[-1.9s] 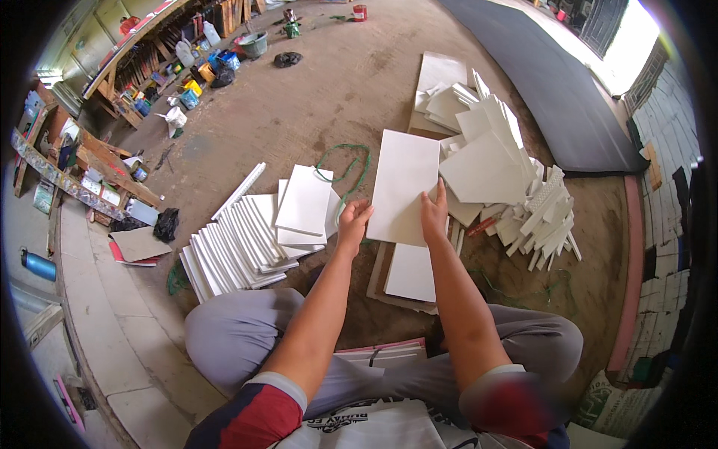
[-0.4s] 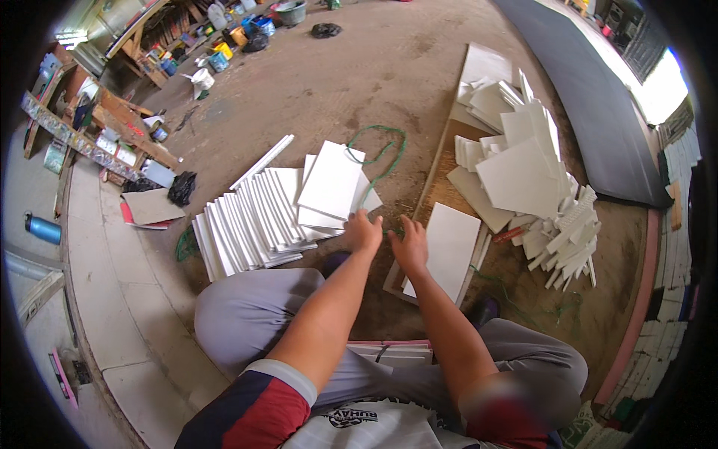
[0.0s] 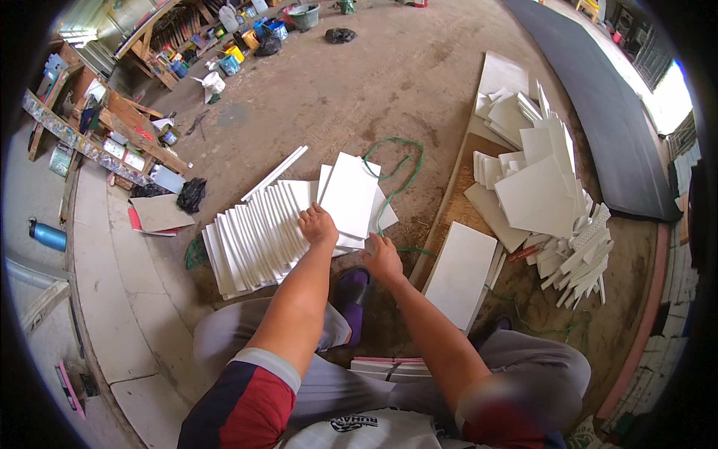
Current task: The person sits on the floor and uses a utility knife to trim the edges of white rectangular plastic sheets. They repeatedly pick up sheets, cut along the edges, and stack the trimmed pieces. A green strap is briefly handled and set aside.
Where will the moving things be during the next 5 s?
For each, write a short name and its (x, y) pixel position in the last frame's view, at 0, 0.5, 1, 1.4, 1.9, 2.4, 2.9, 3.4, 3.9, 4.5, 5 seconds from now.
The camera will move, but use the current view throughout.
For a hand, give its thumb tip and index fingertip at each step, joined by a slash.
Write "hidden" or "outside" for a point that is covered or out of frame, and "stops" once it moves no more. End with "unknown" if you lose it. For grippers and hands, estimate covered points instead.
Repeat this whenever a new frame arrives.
white rectangular sheet: (350, 195) (358, 191) (382, 170) (399, 173) (474, 248) (470, 281) stops
white rectangular sheet: (325, 185) (325, 185) (325, 185) (325, 185) (325, 185) (325, 185) (325, 185) (325, 185) (325, 185) (378, 189) (453, 194)
left hand: (333, 221)/(314, 205) (341, 226)/(328, 214) (362, 209)/(354, 201) (375, 209)/(370, 197) (449, 240)/(440, 219) (448, 274)/(439, 261) (444, 276)/(436, 261) (444, 276)/(435, 261) (366, 236)/(364, 246) (375, 227)/(374, 225) (430, 243)/(429, 233)
right hand: (365, 253)/(376, 234) (372, 255)/(383, 240) (381, 205)/(391, 188) (390, 205)/(401, 190) (484, 236)/(504, 227) (475, 273)/(493, 270) (471, 275)/(489, 271) (471, 276)/(491, 273) (408, 250)/(421, 232) (378, 218)/(389, 192) (462, 193)/(483, 189)

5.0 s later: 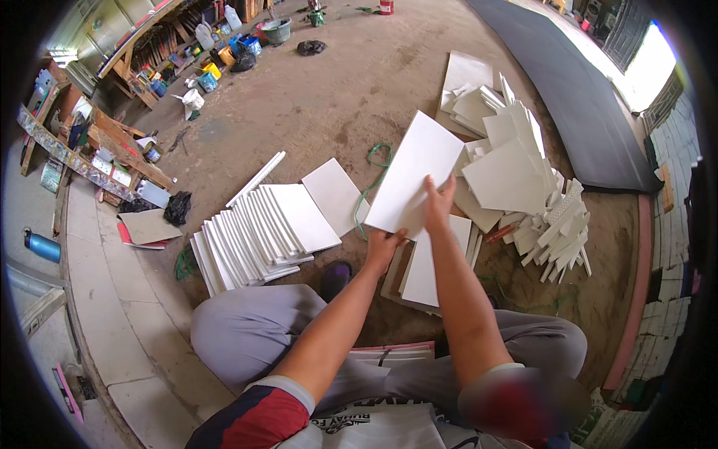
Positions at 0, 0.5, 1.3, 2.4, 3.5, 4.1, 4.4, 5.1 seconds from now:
white rectangular sheet: (413, 175) (446, 240) (436, 255) (443, 253) (443, 253) (443, 253) (443, 253) hidden
white rectangular sheet: (334, 195) (334, 195) (334, 195) (334, 195) (326, 170) (314, 178) (366, 172) (447, 247)
left hand: (401, 228)/(399, 220) (431, 239)/(421, 226) (422, 259)/(412, 246) (359, 231)/(351, 231) (325, 190)/(327, 197) (315, 196)/(318, 199) (355, 200)/(356, 196) (437, 241)/(422, 226)
right hand: (426, 179)/(446, 173) (461, 240)/(480, 232) (448, 255)/(468, 247) (379, 239)/(380, 227) (367, 192)/(374, 186) (328, 210)/(333, 192) (381, 171)/(404, 156) (462, 245)/(477, 241)

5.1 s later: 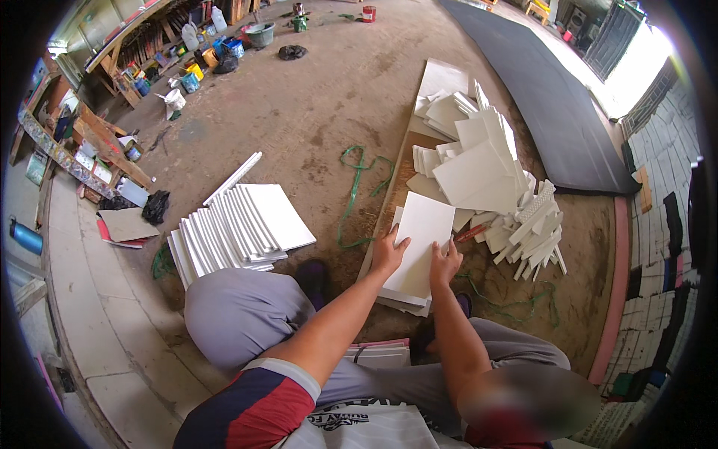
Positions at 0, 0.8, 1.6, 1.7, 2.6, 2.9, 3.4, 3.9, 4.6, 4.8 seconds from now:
white rectangular sheet: (280, 217) (280, 217) (280, 217) (280, 217) (291, 187) (290, 201) (360, 189) (417, 244) (412, 259) (411, 260)
left hand: (410, 238)/(395, 225) (399, 250)/(386, 240) (377, 233)/(364, 227) (344, 223)/(333, 221) (288, 201)/(288, 207) (285, 208)/(287, 211) (339, 200)/(331, 186) (405, 244)/(393, 225) (401, 260)/(388, 240) (400, 260)/(387, 241)
right hand: (435, 243)/(451, 239) (425, 253)/(441, 248) (403, 241)/(422, 224) (369, 239)/(379, 222) (312, 225)/(312, 205) (301, 199)/(309, 181) (379, 181)/(398, 166) (435, 242)/(452, 234) (428, 257)/(444, 251) (426, 259)/(443, 252)

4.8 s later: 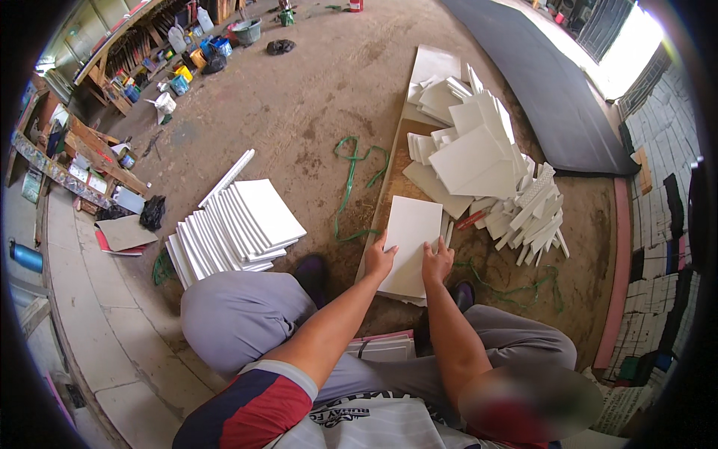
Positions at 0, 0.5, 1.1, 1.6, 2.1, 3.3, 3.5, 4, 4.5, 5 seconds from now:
white rectangular sheet: (270, 212) (270, 212) (270, 212) (269, 207) (274, 187) (311, 196) (309, 197) (389, 200) (410, 240) (408, 241)
left hand: (399, 248)/(385, 229) (393, 248)/(382, 229) (344, 227)/(334, 221) (262, 226)/(256, 226) (272, 203)/(263, 215) (295, 194)/(292, 208) (292, 194)/(291, 201) (368, 197)/(359, 183) (398, 239)/(384, 222) unknown
right hand: (425, 245)/(442, 237) (416, 211)/(425, 191) (346, 219)/(353, 199) (278, 253)/(276, 236) (298, 235)/(287, 213) (326, 176)/(335, 162) (320, 180)/(335, 163) (408, 194)/(421, 184) (428, 237)/(445, 226) (426, 240)/(442, 227)

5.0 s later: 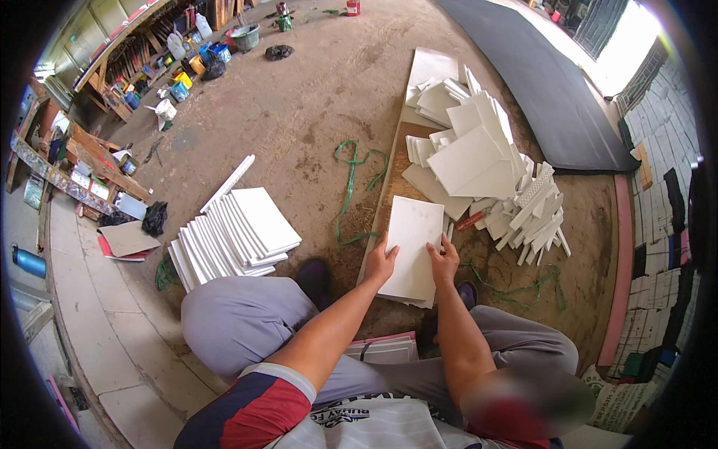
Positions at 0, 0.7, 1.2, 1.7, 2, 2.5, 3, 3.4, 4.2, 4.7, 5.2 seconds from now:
white rectangular sheet: (266, 219) (266, 219) (273, 215) (277, 211) (285, 201) (333, 169) (417, 229) (413, 245) (409, 247) (409, 248) (409, 242)
right hand: (428, 245)/(443, 233) (422, 231)/(443, 217) (287, 257)/(288, 242) (282, 249)/(283, 240) (294, 232)/(294, 216) (339, 186)/(347, 163) (439, 216)/(451, 202) (437, 234)/(447, 224) (431, 237)/(443, 226) (430, 239)/(443, 227) (383, 222)/(396, 203)

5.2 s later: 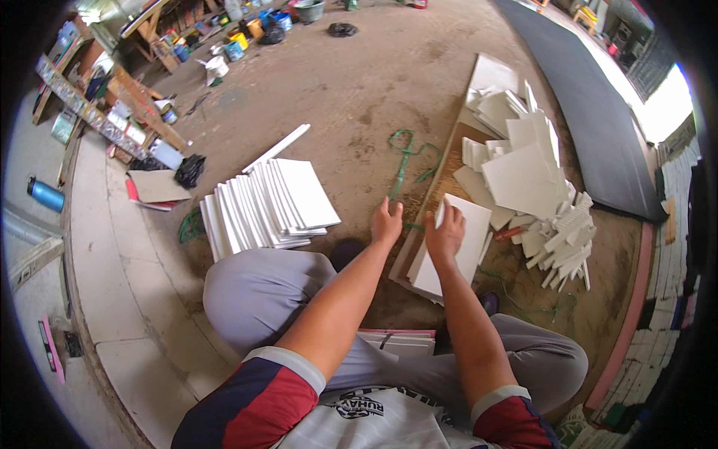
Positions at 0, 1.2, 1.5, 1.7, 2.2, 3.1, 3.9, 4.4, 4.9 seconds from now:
white rectangular sheet: (306, 193) (331, 175) (372, 169) (384, 178) (435, 186) (454, 247) stops
white sheet with textured face: hidden (310, 163) (330, 159) (348, 177) (348, 177) (348, 177) (348, 177) (348, 176) (324, 153)
left hand: (403, 206)/(388, 199) (328, 189)/(324, 192) (344, 184)/(346, 179) (356, 186)/(358, 181) (412, 187)/(411, 172) (442, 238)/(433, 223) (386, 214)/(372, 209) (355, 213)/(341, 211) (338, 166)/(338, 173)
right hand: (433, 218)/(450, 202) (339, 218)/(340, 204) (353, 186)/(363, 158) (383, 168)/(399, 150) (468, 179)/(479, 169) (477, 241)/(488, 232) (412, 208)/(423, 193) (362, 218)/(379, 203) (351, 199)/(350, 188)

